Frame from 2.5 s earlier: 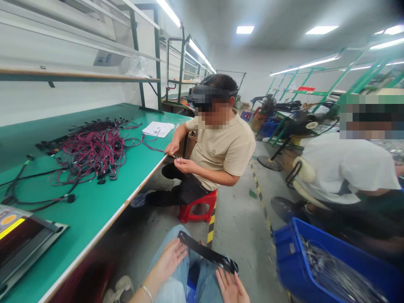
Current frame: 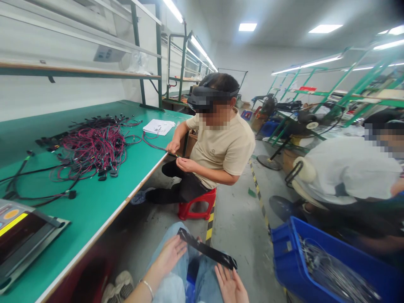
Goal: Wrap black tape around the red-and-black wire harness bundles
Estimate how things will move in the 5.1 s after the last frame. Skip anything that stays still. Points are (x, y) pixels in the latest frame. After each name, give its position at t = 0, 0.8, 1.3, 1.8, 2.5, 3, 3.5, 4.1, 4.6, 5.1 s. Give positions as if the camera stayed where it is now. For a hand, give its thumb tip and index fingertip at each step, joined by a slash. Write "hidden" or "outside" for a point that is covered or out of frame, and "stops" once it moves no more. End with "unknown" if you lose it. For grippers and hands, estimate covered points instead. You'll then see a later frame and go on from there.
left hand: (181, 237)/(180, 236) (181, 237)/(180, 236) (181, 237)/(179, 236) (181, 236)/(180, 236) (180, 238)/(179, 236) (188, 210)/(188, 209) (181, 240)/(181, 238) (182, 237)/(181, 237) stops

